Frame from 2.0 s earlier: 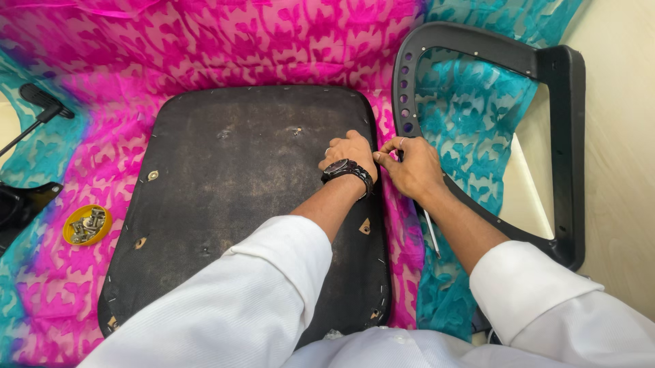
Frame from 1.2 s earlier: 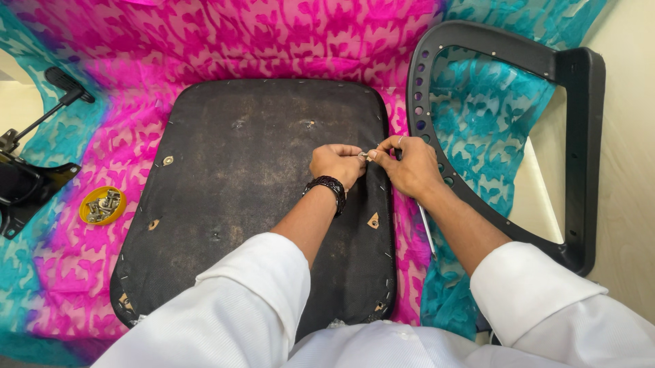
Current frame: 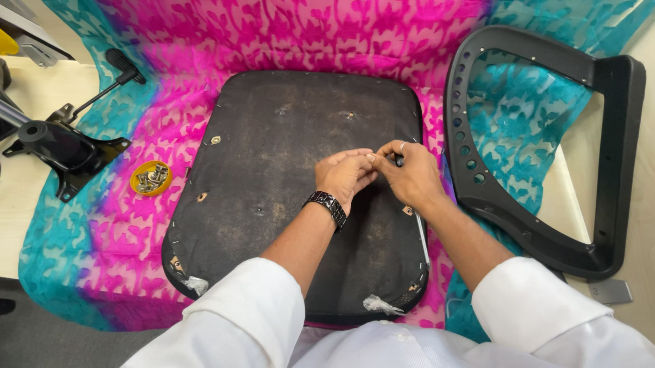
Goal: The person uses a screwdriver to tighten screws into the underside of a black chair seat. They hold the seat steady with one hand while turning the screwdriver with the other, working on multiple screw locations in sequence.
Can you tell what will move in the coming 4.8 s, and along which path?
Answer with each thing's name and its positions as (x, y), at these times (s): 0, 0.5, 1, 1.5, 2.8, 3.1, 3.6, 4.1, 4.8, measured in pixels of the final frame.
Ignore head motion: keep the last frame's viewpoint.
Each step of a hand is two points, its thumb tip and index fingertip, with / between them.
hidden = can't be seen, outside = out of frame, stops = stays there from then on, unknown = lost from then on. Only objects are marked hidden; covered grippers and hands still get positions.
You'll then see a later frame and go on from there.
black chair seat: (304, 189) (304, 189) (304, 189) (304, 189) (318, 190) (318, 188) (322, 188) (329, 191) (337, 193)
black-handled screwdriver: (413, 204) (352, 228) (300, 231) (300, 236) (315, 234) (358, 243) (452, 288) (424, 277) (419, 288)
silver screw: (369, 156) (310, 188) (242, 169) (138, 187) hidden hidden hidden hidden hidden
left hand: (370, 159)/(372, 153) (304, 179)/(312, 180) (235, 171)/(244, 169) (139, 190)/(138, 184) (198, 190)/(191, 186) (199, 187)/(194, 188) (208, 193)/(197, 187) (221, 183)/(193, 193) (220, 184)/(193, 194)
right hand: (372, 159)/(381, 160) (305, 193)/(322, 184) (274, 179)/(282, 172) (275, 192)/(280, 182) (297, 191)/(299, 179) (347, 196)/(375, 172) (444, 229)/(446, 236) (394, 209)/(407, 234) (400, 216)/(418, 238)

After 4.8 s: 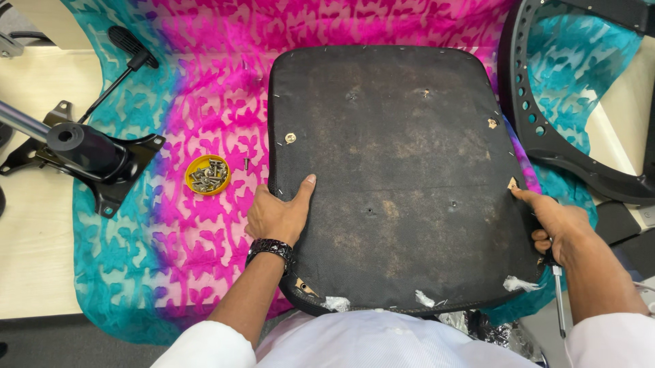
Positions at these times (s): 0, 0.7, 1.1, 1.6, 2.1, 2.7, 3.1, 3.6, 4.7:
black-handled screwdriver: (554, 262) (521, 177) (427, 168) (425, 165) (379, 167) (367, 175) (353, 156) (335, 114) (271, 97)
silver screw: (290, 138) (290, 138) (290, 138) (290, 138) (290, 138) (290, 138) (290, 138) (290, 138) (276, 141)
left hand: (314, 182)/(270, 197) (320, 187)/(275, 195) (318, 185)/(274, 198) (317, 183)/(275, 197) (331, 186)/(305, 154) (327, 189)/(300, 159) (311, 185)/(287, 153) (302, 192)/(277, 143) (307, 199)/(286, 143)
right hand: (515, 191)/(539, 212) (486, 174)/(523, 174) (399, 166)/(437, 150) (398, 165)/(435, 150) (385, 137)/(402, 122) (374, 157)/(406, 132) (355, 138)/(387, 124) (340, 99)/(385, 78) (260, 92)/(281, 46)

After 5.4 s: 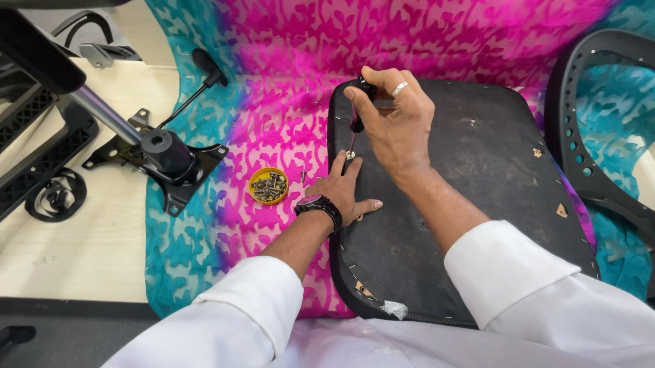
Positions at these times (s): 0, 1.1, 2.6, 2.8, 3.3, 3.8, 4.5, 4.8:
black-handled screwdriver: (358, 114) (367, 116) (364, 111) (362, 111) (360, 109) (359, 105) (353, 103) (351, 103)
left hand: (378, 205)/(354, 157) (383, 205)/(357, 156) (384, 201)/(356, 155) (382, 203)/(356, 156) (383, 211)/(357, 145) stops
right hand: (348, 90)/(361, 74) (367, 75)/(387, 63) (358, 75)/(377, 64) (352, 76)/(372, 63) (355, 75)/(372, 61) (354, 73)/(372, 64) (349, 73)/(361, 57) (341, 77)/(359, 63)

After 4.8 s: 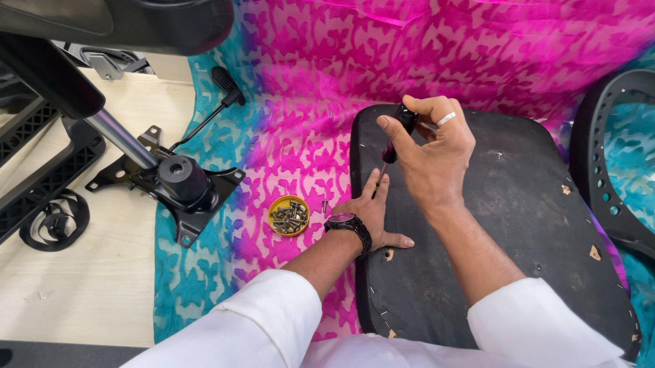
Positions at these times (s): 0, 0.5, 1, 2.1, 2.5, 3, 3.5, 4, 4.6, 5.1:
right hand: (384, 119)/(405, 105) (390, 115)/(410, 103) (398, 118)/(411, 102) (391, 117)/(404, 96) (383, 119)/(399, 100) (400, 120)/(410, 98) (403, 119)/(410, 96) (406, 116)/(414, 91) (408, 113)/(415, 89) (411, 112)/(420, 87)

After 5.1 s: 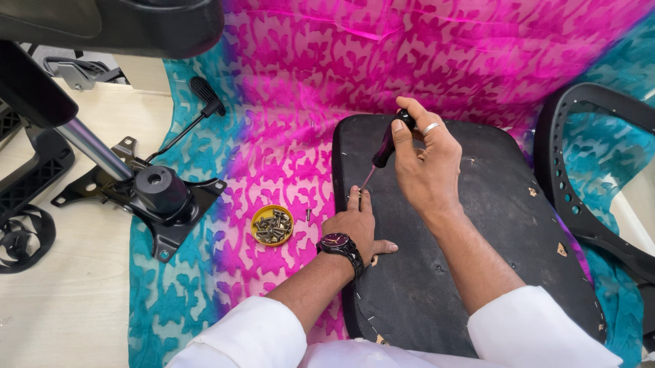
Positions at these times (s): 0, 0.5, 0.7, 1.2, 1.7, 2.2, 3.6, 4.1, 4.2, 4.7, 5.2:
left hand: (395, 251)/(360, 189) (395, 251)/(361, 189) (396, 252)/(361, 190) (398, 251)/(364, 189) (398, 250)/(365, 188) (387, 239)/(364, 190) (364, 198)/(357, 189) stops
right hand: (393, 122)/(401, 98) (405, 126)/(417, 99) (404, 126)/(414, 102) (405, 131)/(418, 101) (401, 131)/(416, 105) (397, 129)/(413, 103) (404, 126)/(413, 103) (399, 126)/(409, 102) (392, 127)/(404, 105) (405, 126)/(412, 106) (403, 124)/(411, 103)

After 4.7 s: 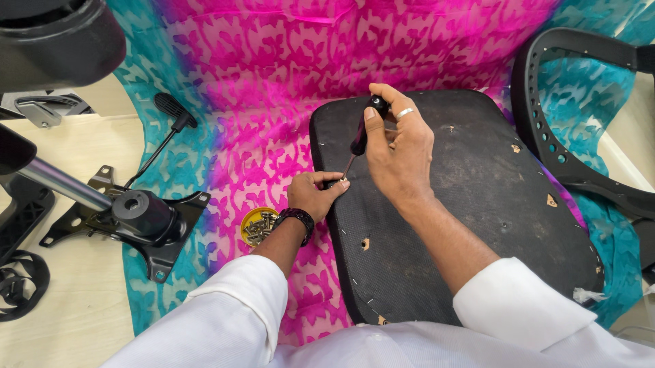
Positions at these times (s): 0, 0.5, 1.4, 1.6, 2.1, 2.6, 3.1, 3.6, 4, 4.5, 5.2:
right hand: (368, 108)/(372, 86) (366, 106)/(370, 84) (350, 113)/(363, 100) (355, 111)/(365, 91) (351, 111)/(363, 93) (357, 107)/(367, 88) (349, 107)/(359, 88) (364, 100)/(370, 84) (373, 101)/(376, 81) (363, 105)/(369, 82) (357, 110)/(362, 79)

